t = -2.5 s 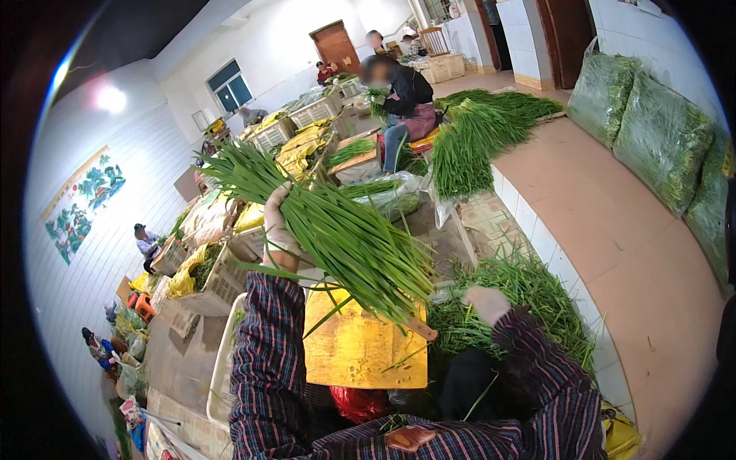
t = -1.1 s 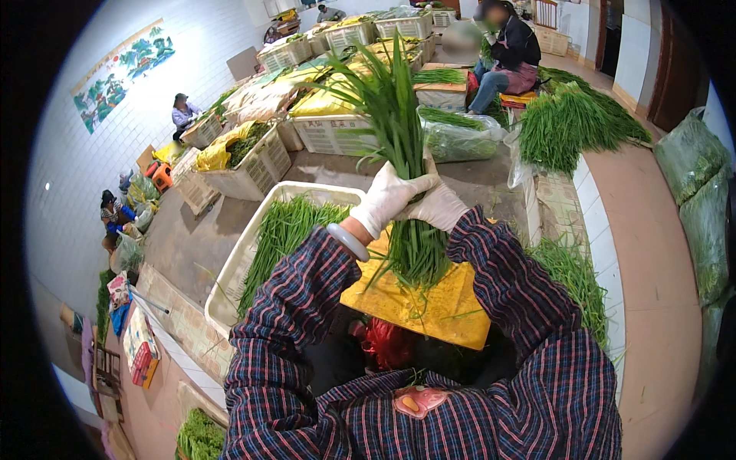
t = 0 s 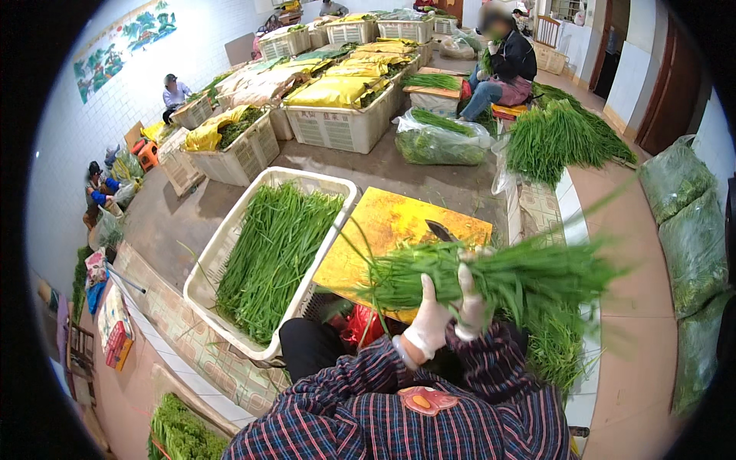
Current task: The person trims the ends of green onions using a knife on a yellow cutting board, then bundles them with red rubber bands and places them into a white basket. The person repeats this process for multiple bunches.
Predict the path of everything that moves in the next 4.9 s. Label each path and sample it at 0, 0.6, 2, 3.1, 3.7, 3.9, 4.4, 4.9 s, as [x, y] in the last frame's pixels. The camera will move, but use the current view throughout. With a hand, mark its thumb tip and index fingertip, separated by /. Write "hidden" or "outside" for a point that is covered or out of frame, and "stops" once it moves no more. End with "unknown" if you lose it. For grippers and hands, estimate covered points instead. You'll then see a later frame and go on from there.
bunch of green onions: [477, 276] [412, 312] [385, 312] [376, 286] [436, 301] [440, 301] [427, 299] [431, 304]
left hand: [421, 273]/[462, 272] [412, 306]/[428, 309] [384, 334]/[401, 336] [349, 348]/[364, 325] [393, 361]/[410, 338] [396, 360]/[412, 341] [387, 359]/[402, 342] [388, 364]/[402, 346]
right hand: [476, 271]/[472, 253] [438, 352]/[421, 337] [413, 280]/[418, 286] [438, 271]/[461, 239] [499, 299]/[501, 274] [510, 297]/[503, 286] [560, 287]/[574, 278] [483, 303]/[478, 287]

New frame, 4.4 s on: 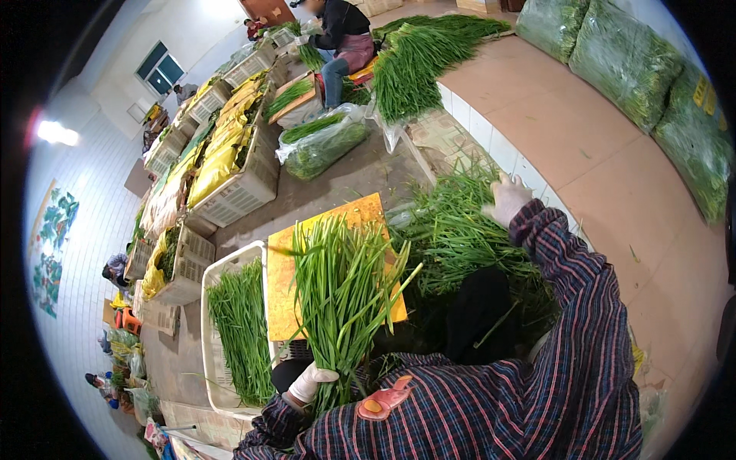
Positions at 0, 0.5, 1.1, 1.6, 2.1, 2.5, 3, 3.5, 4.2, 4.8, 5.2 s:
left hand: [334, 378]/[349, 354] [341, 381]/[353, 356] [334, 377]/[347, 358] [333, 375]/[347, 359] [339, 384]/[350, 360] [346, 386]/[358, 362] [340, 382]/[353, 360] [338, 381]/[351, 358] [345, 385]/[356, 361] [344, 384]/[356, 361] [353, 382]/[360, 360]
right hand: [477, 206]/[491, 185] [393, 280]/[387, 265] [407, 269]/[411, 253] [393, 268]/[400, 238] [382, 279]/[392, 236] [379, 278]/[388, 245] [392, 260]/[399, 253] [449, 218]/[448, 218] [386, 279]/[392, 253] [468, 214]/[471, 202] [369, 264]/[380, 242]

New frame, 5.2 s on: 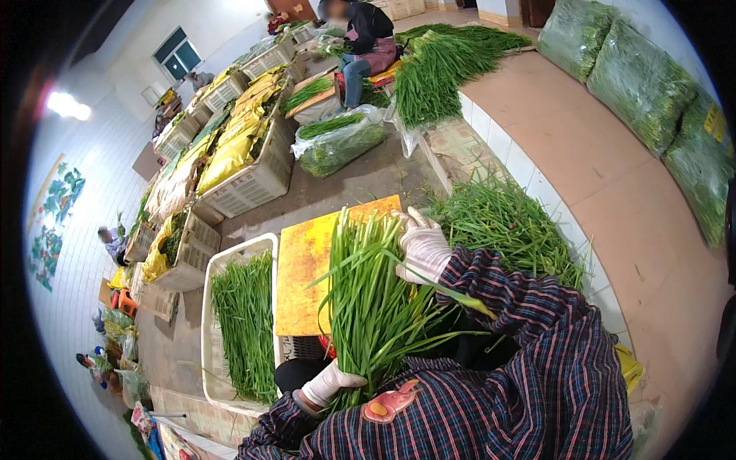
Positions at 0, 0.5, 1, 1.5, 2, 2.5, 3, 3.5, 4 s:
left hand: [367, 380]/[375, 358] [367, 381]/[375, 362] [351, 381]/[363, 356] [355, 385]/[364, 364] [365, 378]/[369, 358] [366, 385]/[366, 357] [363, 385]/[365, 358] stops
right hand: [393, 262]/[404, 242] [422, 221]/[427, 210] [417, 254]/[431, 224] [381, 255]/[382, 233] [396, 267]/[415, 252] [387, 284]/[398, 247] [409, 267]/[411, 263] [516, 217]/[520, 217] [395, 287]/[414, 266]

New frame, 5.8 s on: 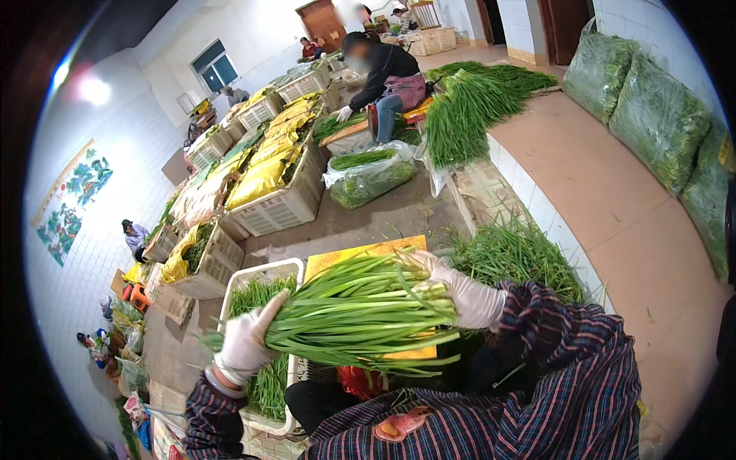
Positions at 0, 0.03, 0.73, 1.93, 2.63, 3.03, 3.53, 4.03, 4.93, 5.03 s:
bunch of green onions: [343, 314] [340, 313] [294, 252] [324, 296] [317, 302] [320, 297] [314, 266] [337, 276] [347, 285] [349, 286]
left hand: [289, 343]/[285, 294] [280, 337]/[278, 288] [238, 262]/[248, 222] [250, 296]/[266, 266] [247, 300]/[261, 272] [250, 293]/[253, 256] [271, 284]/[260, 236] [311, 333]/[310, 287] [323, 345]/[318, 297] [325, 347]/[321, 299]
right hand: [422, 267]/[397, 260] [422, 264]/[396, 261] [413, 286]/[436, 228] [417, 233]/[400, 217] [481, 278]/[481, 267] [437, 263]/[426, 266] [444, 289]/[430, 284] [449, 241]/[448, 228] [401, 262]/[420, 204] [400, 266]/[419, 207]

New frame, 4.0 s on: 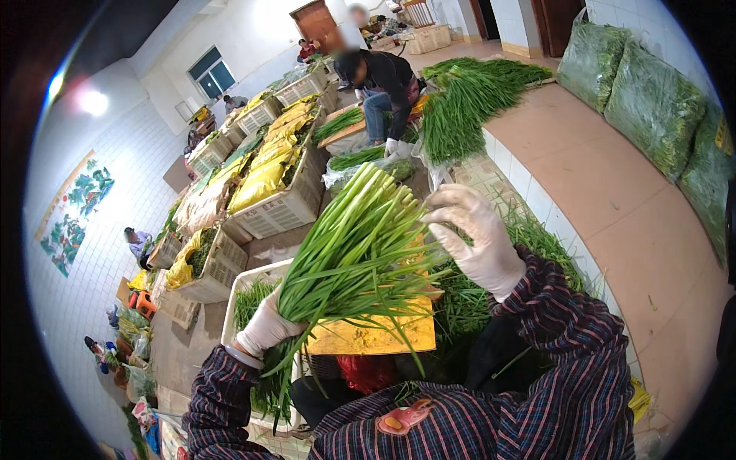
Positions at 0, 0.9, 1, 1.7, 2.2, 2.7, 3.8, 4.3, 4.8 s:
bunch of green onions: [333, 270] [344, 278] [346, 279] [350, 288] [354, 289] [357, 306] [354, 292] stops
left hand: [311, 325]/[308, 282] [322, 337]/[316, 291] [324, 339]/[319, 292] [332, 346]/[333, 313] [330, 342]/[328, 304] [335, 362]/[337, 328] [324, 348]/[325, 306] stops
right hand: [436, 230]/[435, 217] [392, 252]/[408, 196] [391, 256]/[408, 199] [390, 270]/[389, 247] [402, 249]/[398, 234] [496, 205]/[499, 202] [428, 262]/[428, 253] [455, 256]/[463, 235] [406, 254]/[406, 245]

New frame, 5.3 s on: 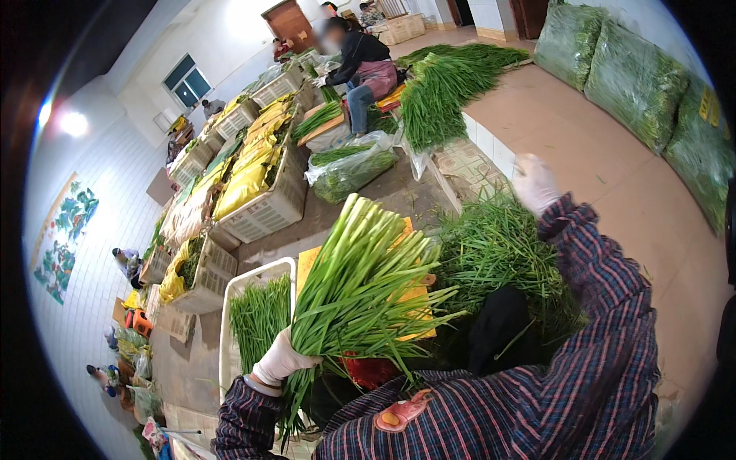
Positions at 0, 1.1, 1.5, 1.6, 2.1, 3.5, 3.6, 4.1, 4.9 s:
bunch of green onions: [345, 297] [332, 312] [330, 311] [326, 316] [339, 321] [352, 346] [352, 347] [358, 342] [370, 346]
left hand: [324, 360]/[325, 325] [319, 369]/[324, 336] [319, 371]/[325, 339] [318, 371]/[325, 342] [325, 380]/[332, 352] [340, 406]/[350, 382] stops
right hand: [520, 186]/[520, 179] [381, 267]/[383, 251] [377, 281]/[375, 275] [372, 276]/[368, 269] [385, 283]/[362, 279] [386, 321]/[383, 317] [387, 311]/[385, 307] [518, 232]/[520, 226] [431, 219]/[425, 221]

